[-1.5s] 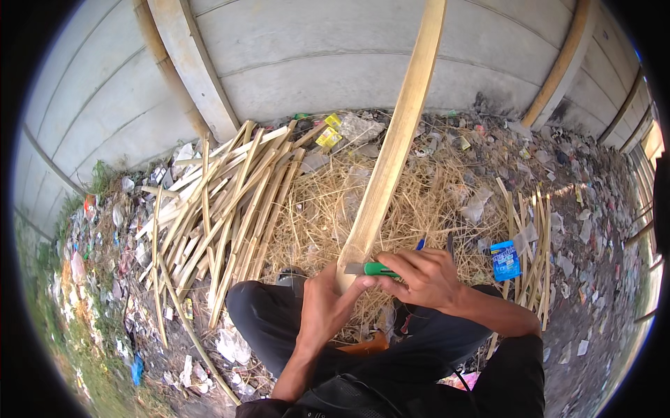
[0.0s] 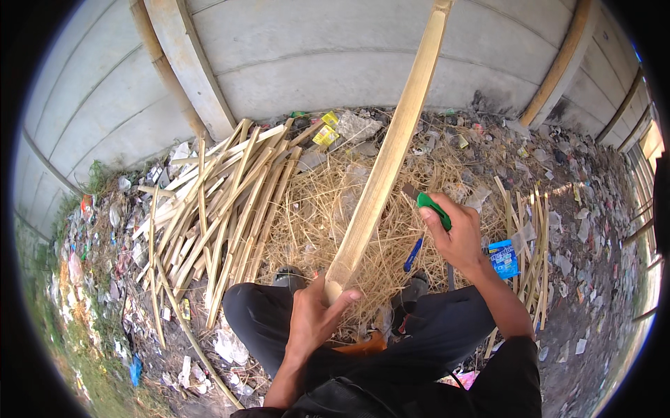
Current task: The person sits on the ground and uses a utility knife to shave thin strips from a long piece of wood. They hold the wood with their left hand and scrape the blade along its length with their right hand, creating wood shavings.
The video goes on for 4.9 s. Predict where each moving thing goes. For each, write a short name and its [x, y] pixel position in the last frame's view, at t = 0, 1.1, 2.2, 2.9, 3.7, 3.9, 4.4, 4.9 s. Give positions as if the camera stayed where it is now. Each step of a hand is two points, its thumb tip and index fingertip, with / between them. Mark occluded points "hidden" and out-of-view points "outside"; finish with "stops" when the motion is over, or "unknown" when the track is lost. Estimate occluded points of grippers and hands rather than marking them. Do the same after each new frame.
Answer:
long bamboo slat: [384, 172] [392, 185] [383, 195] [390, 224] [391, 185] [393, 184] [385, 180] [383, 200]
green utility knife: [429, 207] [425, 224] [390, 247] [428, 211] [371, 279] [371, 278] [380, 257] [411, 216]
left hand: [361, 290]/[339, 286] [366, 296]/[345, 288] [354, 303]/[329, 294] [339, 329]/[324, 323] [365, 302]/[361, 291] [370, 302]/[362, 290] [362, 296]/[353, 289] [348, 311]/[336, 309]
right hand: [418, 214]/[421, 203] [411, 233]/[416, 220] [385, 255]/[390, 239] [421, 216]/[422, 211] [368, 291]/[374, 273] [367, 287]/[376, 272] [375, 268]/[384, 254] [405, 221]/[413, 212]

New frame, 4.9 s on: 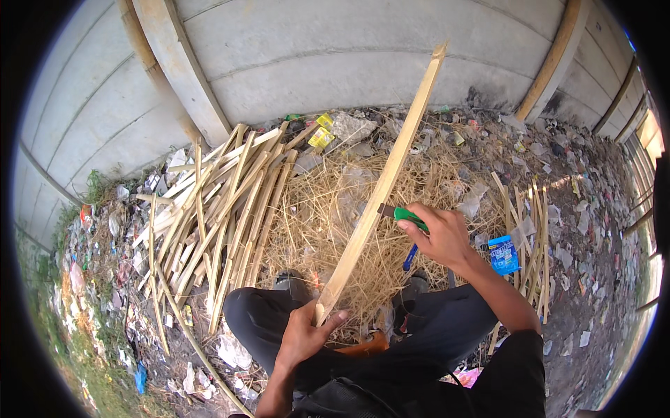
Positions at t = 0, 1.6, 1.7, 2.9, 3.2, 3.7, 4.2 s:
long bamboo slat: [378, 201] [386, 180] [385, 179] [397, 195] [393, 195] [380, 191] [390, 187]
green utility knife: [406, 216] [386, 266] [384, 269] [402, 269] [399, 267] [422, 226] [383, 261]
left hand: [347, 313]/[336, 311] [362, 288]/[334, 285] [365, 287]/[336, 283] [376, 291]/[340, 292] [377, 289]/[339, 291] [366, 286]/[337, 278] [367, 285]/[338, 285]
right hand: [400, 221]/[408, 212] [381, 275]/[384, 256] [377, 278]/[381, 260] [394, 268]/[378, 256] [387, 271]/[380, 259] [401, 241]/[406, 222] [377, 274]/[383, 255]

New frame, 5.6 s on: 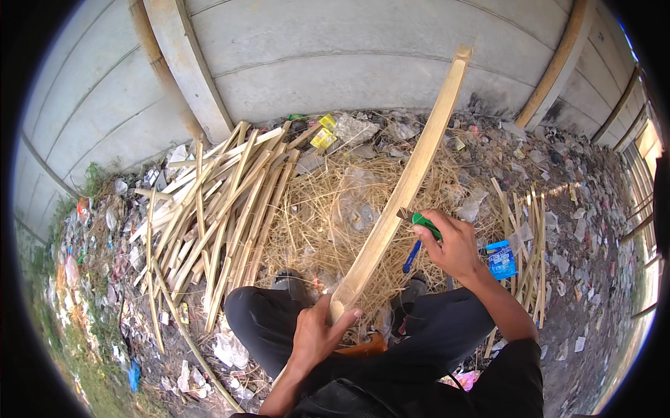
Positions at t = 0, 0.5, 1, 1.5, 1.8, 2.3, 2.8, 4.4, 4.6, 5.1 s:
long bamboo slat: [392, 217] [393, 249] [386, 225] [400, 218] [401, 215] [389, 196] [383, 205] [371, 233] [368, 235] [372, 263]
green utility knife: [423, 222] [468, 167] [450, 200] [445, 201] [446, 202] [383, 273] [376, 271] [425, 194] [421, 196] [464, 157]
left hand: [360, 310]/[339, 305] [342, 345]/[325, 339] [340, 334]/[321, 333] [350, 329]/[319, 300] [363, 301]/[346, 284] [365, 291]/[342, 285] [365, 285]/[344, 280] [338, 314]/[323, 314] [335, 317]/[321, 316] [329, 341]/[315, 338]
right hand: [416, 227]/[420, 214] [465, 165]/[466, 165] [434, 185]/[423, 185] [420, 199]/[416, 193] [421, 199]/[416, 191] [379, 282]/[384, 266] [371, 282]/[376, 265] [417, 200]/[420, 194] [414, 200]/[415, 192] [460, 155]/[460, 152]

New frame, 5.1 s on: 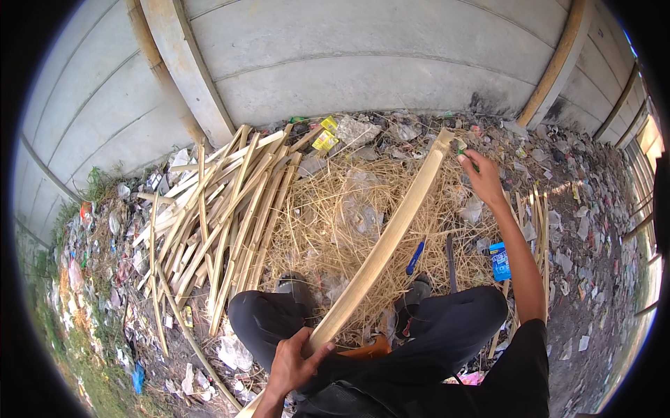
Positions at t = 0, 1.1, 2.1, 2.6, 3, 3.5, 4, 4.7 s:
long bamboo slat: [375, 265] [390, 223] [382, 200] [377, 196] [373, 197] [370, 197] [384, 222] [379, 199]
green utility knife: [466, 157] [433, 205] [449, 201] [392, 259] [379, 273] [378, 269] [449, 174] [381, 274]
left hand: [333, 344]/[319, 341] [347, 336]/[343, 320] [357, 304]/[365, 303] [357, 298]/[357, 307] [355, 295]/[358, 300] [355, 293]/[354, 313] [353, 313]/[348, 335] [363, 295]/[357, 283]
right hand: [461, 155]/[462, 152] [401, 210]/[390, 191] [450, 191]/[437, 190] [387, 271]/[392, 251] [375, 284]/[380, 264] [374, 279]/[380, 261] [432, 186]/[438, 176] [377, 285]/[381, 265]

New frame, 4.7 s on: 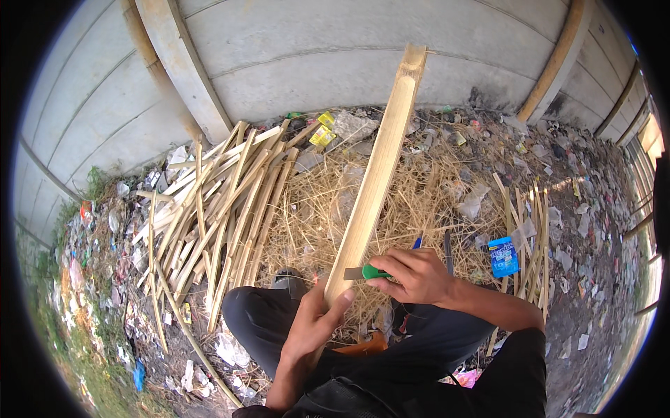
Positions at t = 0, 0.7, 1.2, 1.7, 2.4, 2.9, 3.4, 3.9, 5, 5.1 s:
long bamboo slat: [372, 195] [363, 206] [362, 237] [370, 244] [381, 263] [358, 214] [382, 209] [385, 204] [379, 223] [376, 230]
green utility knife: [373, 272] [372, 260] [411, 204] [422, 194] [500, 156] [425, 213] [367, 283] [365, 280] [414, 216] [417, 212]
left hand: [354, 293]/[350, 280] [357, 304]/[346, 290] [344, 326]/[335, 318] [339, 337]/[331, 335] [333, 352]/[325, 349] [340, 313]/[331, 296] [351, 306]/[343, 288] [351, 304]/[352, 289] [348, 311]/[346, 308] [347, 315]/[344, 314]
right hand: [368, 283]/[372, 263] [370, 267]/[376, 250] [403, 212]/[407, 197] [416, 199]/[420, 187] [485, 147]/[483, 149] [416, 218]/[419, 207] [360, 294]/[368, 276] [359, 292]/[366, 273] [394, 235]/[403, 221] [406, 219]/[415, 207]

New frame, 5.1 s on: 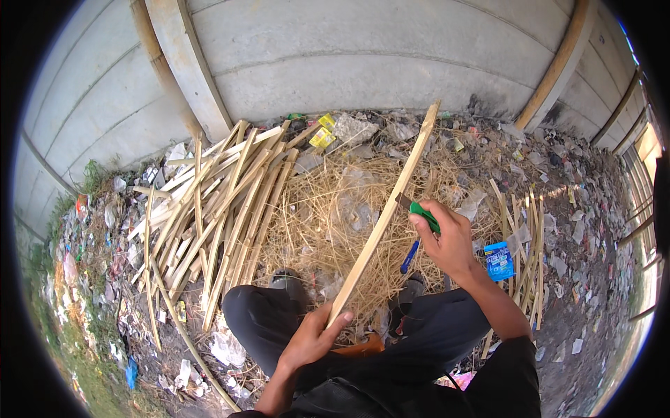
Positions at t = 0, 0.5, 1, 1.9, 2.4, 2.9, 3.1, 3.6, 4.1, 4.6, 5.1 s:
long bamboo slat: [379, 230] [379, 248] [380, 243] [354, 264] [357, 251] [366, 257] [366, 257] [372, 250] [379, 206] [385, 193] [387, 193]
green utility knife: [421, 212] [448, 177] [448, 171] [509, 151] [484, 162] [456, 176] [454, 179] [482, 171] [409, 234] [377, 269] [374, 268]
left hand: [349, 313]/[346, 313] [344, 328]/[337, 324] [343, 325]/[343, 329] [323, 331]/[301, 331] [329, 322]/[303, 324] [335, 326]/[310, 326] [337, 326]/[312, 327] [343, 327]/[318, 324] [344, 298]/[334, 292] [348, 289]/[346, 274] [351, 285]/[349, 283]
right hand: [410, 219]/[418, 208] [440, 179]/[443, 176] [439, 171]/[442, 170] [494, 142]/[496, 145] [458, 160]/[465, 148] [441, 173]/[445, 162] [443, 178]/[443, 168] [458, 167]/[460, 161] [399, 244]/[405, 227] [368, 284]/[378, 263] [368, 280]/[376, 262]

